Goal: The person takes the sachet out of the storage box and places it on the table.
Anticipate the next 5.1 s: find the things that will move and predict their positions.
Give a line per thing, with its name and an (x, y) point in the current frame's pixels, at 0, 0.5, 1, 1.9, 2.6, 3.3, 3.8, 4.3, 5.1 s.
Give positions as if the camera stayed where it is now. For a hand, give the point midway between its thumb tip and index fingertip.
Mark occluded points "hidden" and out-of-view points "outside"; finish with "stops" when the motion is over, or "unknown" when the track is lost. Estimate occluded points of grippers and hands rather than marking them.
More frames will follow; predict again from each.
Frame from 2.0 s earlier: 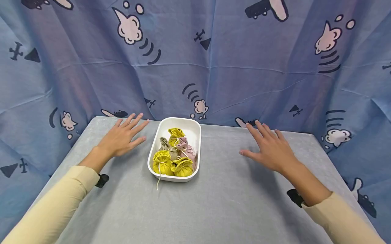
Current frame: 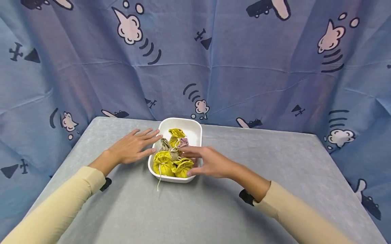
yellow drawstring sachet: (183, 169) (182, 168) (182, 169) (186, 163) (206, 144) (224, 146) stops
right hand: (189, 162) (185, 164) (184, 166) (189, 154) (210, 134) (230, 137) (233, 142) (221, 139) (190, 145)

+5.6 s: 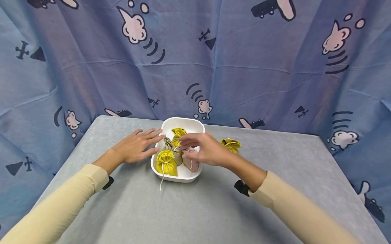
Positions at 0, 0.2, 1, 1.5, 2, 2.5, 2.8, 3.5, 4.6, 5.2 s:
yellow drawstring sachet: (166, 164) (166, 164) (166, 164) (166, 164) (164, 164) (164, 165) (166, 164) (180, 155) (218, 149) (217, 153)
right hand: (186, 149) (184, 152) (173, 158) (168, 159) (165, 160) (164, 160) (168, 160) (181, 151) (222, 141) (222, 145)

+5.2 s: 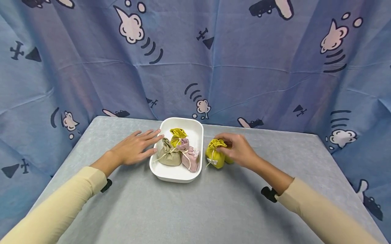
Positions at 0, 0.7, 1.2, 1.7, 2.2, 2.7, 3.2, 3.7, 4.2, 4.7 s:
right hand: (221, 145) (220, 142) (209, 139) (193, 143) (188, 143) (186, 145) (185, 146) (186, 146) (189, 145) (193, 139)

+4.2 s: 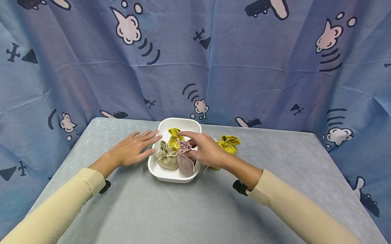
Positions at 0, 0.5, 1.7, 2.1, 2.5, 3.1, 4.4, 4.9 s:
pink drawstring sachet: (186, 159) (188, 153) (226, 135) (242, 143) (247, 146) (250, 153) (244, 153) (244, 153)
right hand: (187, 144) (191, 139) (236, 119) (252, 126) (258, 131) (259, 138) (238, 130) (213, 136)

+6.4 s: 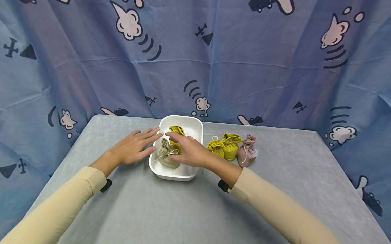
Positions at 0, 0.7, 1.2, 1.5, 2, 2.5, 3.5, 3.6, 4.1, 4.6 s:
gray-beige drawstring sachet: (167, 155) (167, 155) (165, 156) (165, 158) (167, 158) (172, 156) (194, 147) (196, 148) (218, 154) (231, 161)
right hand: (173, 146) (169, 147) (168, 148) (168, 150) (171, 150) (174, 146) (200, 138) (203, 139) (225, 144) (238, 151)

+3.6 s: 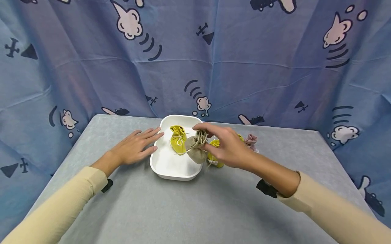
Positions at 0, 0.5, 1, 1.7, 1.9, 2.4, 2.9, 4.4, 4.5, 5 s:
gray-beige drawstring sachet: (197, 148) (219, 154) (232, 161) (236, 168) (236, 171) (233, 175) (233, 175) (233, 175) (233, 175) hidden
right hand: (204, 139) (226, 144) (239, 151) (244, 159) (243, 161) (241, 155) (221, 144) (184, 125) (183, 125) (181, 127)

